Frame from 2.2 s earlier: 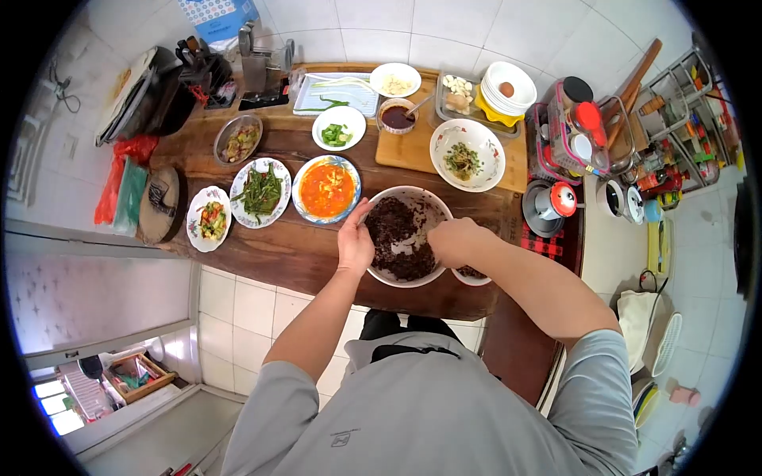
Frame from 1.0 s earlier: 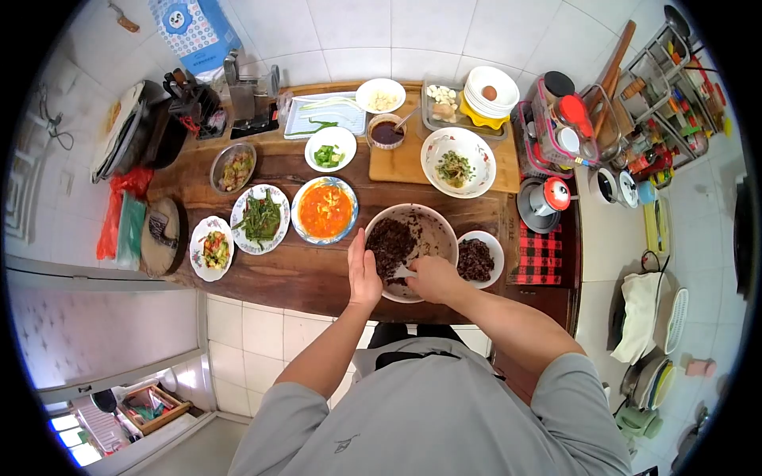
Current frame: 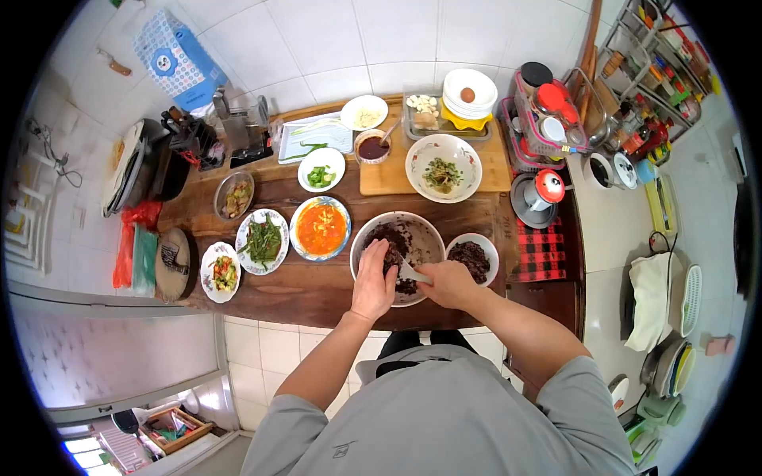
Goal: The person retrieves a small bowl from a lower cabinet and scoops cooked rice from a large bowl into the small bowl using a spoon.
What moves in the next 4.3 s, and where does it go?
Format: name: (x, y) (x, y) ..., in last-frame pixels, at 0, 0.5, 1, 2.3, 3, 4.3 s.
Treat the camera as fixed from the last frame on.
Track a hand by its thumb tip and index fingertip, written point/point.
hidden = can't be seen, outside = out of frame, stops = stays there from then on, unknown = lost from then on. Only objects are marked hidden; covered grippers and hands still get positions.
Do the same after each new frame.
white plastic rice paddle: (407, 271) (501, 264) (491, 257) (504, 265) (506, 265) (470, 251)
left hand: (394, 268)/(385, 242) (490, 262)/(493, 238) (475, 272)/(470, 252) (474, 270)/(474, 263) (471, 262)/(467, 248) (430, 251)/(428, 250)
right hand: (419, 286)/(417, 270) (510, 279)/(508, 267) (510, 286)/(501, 268) (510, 288)/(509, 271) (510, 288)/(507, 270) (490, 278)/(482, 258)

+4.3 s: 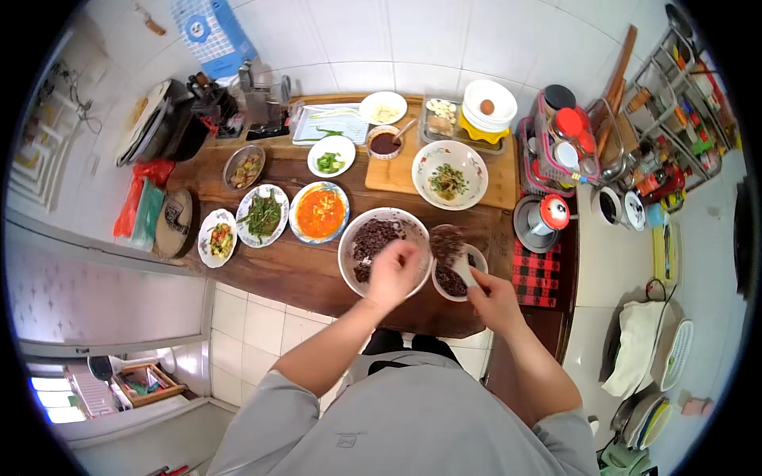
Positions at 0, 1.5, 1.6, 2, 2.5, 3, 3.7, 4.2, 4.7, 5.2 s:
white plastic rice paddle: (457, 259) (414, 257) (416, 258) (383, 268) (378, 254) (387, 255) (477, 268) (477, 268) (470, 273) (474, 275)
left hand: (416, 252)/(415, 251) (345, 231)/(349, 226) (345, 232)/(349, 226) (344, 233)/(349, 226) (338, 233)/(344, 226) (351, 244)/(351, 238) (448, 251)/(449, 244) (455, 284)/(448, 262) (448, 297)/(447, 272) (444, 304)/(448, 285)
right hand: (471, 290)/(468, 269) (432, 263)/(433, 262) (432, 263)/(434, 262) (393, 276)/(399, 274) (383, 264)/(387, 259) (398, 268)/(396, 258) (487, 284)/(485, 272) (489, 295)/(484, 274) (482, 300)/(478, 282) (482, 303)/(483, 286)

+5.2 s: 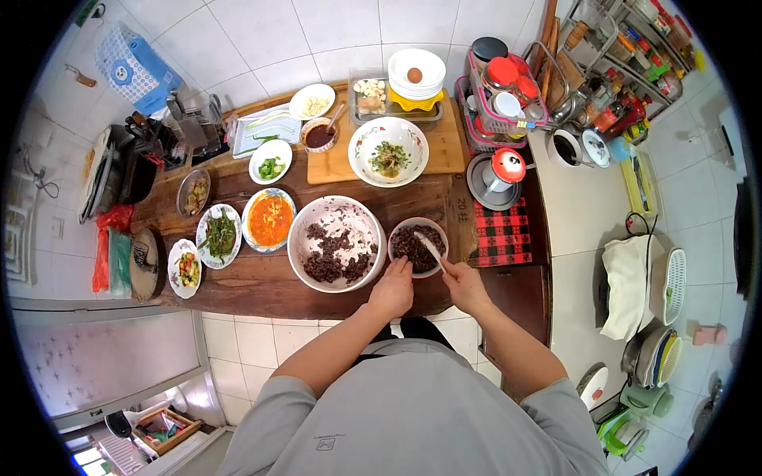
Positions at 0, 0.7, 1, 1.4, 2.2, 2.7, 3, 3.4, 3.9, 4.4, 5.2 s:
white plastic rice paddle: (431, 248) (441, 260) (447, 257) (449, 255) (355, 235) hidden hidden hidden hidden hidden (328, 254)
left hand: (407, 284)/(407, 263) (411, 276)/(414, 264) (415, 269)/(419, 265) (420, 262)/(425, 255) (293, 228)/(287, 215) (295, 232)/(295, 224) stops
right hand: (446, 275)/(443, 257) (446, 276)/(442, 265) (457, 272)/(453, 262) (459, 269)/(454, 260) (373, 240)/(375, 238) (373, 235)/(375, 235) (366, 237)/(370, 237) (353, 253)/(359, 253) (354, 264)/(356, 260) (356, 253)/(359, 252) (342, 258)/(347, 257)

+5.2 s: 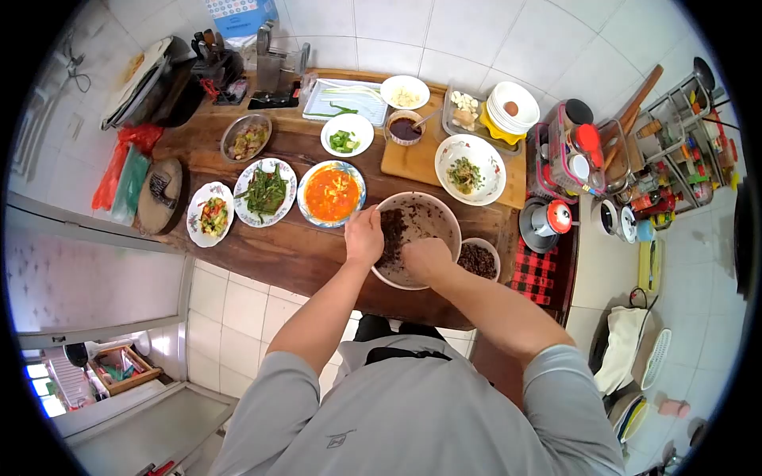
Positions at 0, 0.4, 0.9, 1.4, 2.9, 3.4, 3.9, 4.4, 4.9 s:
white plastic rice paddle: (402, 250) (400, 239) (425, 247) (436, 226) (417, 252) (402, 238) (405, 229) (448, 242) (495, 264)
left hand: (375, 211)/(376, 206) (374, 213)/(375, 209) (375, 213)/(374, 207) (376, 212)/(378, 207) (367, 216)/(372, 207) (368, 216)/(373, 208) (378, 220)/(376, 202) (432, 237)/(433, 212) (481, 275)/(483, 257)
right hand: (418, 258)/(420, 258) (417, 255)/(419, 256) (438, 256)/(441, 255) (441, 245)/(443, 242) (434, 259)/(433, 257) (407, 249)/(413, 246) (411, 240)/(415, 236) (456, 251)/(454, 242) (506, 289)/(505, 267)

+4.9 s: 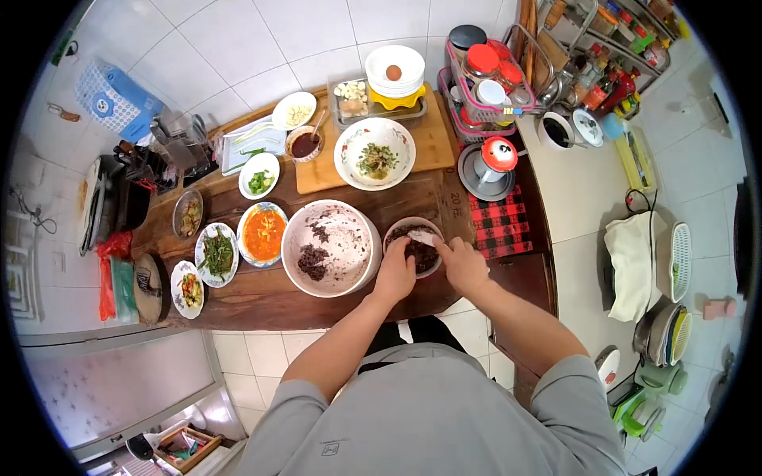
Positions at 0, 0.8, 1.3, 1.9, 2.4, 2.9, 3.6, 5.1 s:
white plastic rice paddle: (426, 239) (419, 250) (443, 254) (445, 252) (451, 249) (447, 247) (356, 253) (319, 240)
left hand: (412, 257)/(408, 238) (408, 278)/(410, 270) (414, 271)/(413, 269) (413, 255)/(416, 251) (413, 257)/(411, 259) (413, 249)/(419, 250) (295, 231)/(293, 225) (285, 238)/(285, 228)
right hand: (451, 260)/(439, 238) (438, 272)/(428, 255) (447, 269)/(441, 269) (451, 267)/(446, 269) (456, 264)/(450, 266) (454, 261)/(448, 263) (375, 265)/(373, 250) (326, 257)/(333, 261)

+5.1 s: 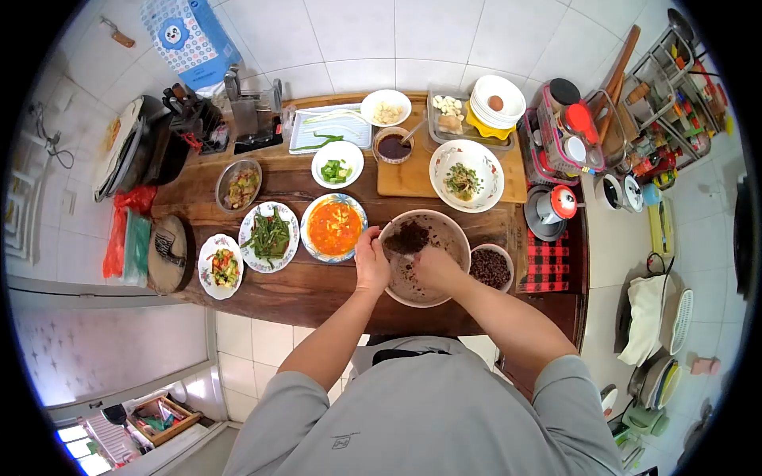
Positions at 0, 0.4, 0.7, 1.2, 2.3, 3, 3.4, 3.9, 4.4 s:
white plastic rice paddle: (412, 250) (413, 270) (437, 265) (421, 249) (514, 281) (502, 269) (503, 271) (516, 281) (526, 260)
left hand: (376, 240)/(376, 230) (377, 240)/(377, 230) (377, 241)/(378, 226) (387, 232)/(391, 219) (492, 267)/(495, 261) (489, 290)/(492, 279) (489, 295)/(493, 287) (494, 293)/(495, 290) (500, 286)/(497, 285)
right hand: (418, 268)/(420, 273) (431, 283)/(434, 283) (449, 278)/(451, 278) (433, 265)/(431, 257) (521, 299)/(521, 277) (511, 300)/(508, 277) (510, 301)/(507, 280) (521, 298)/(520, 283) (530, 286)/(527, 269)

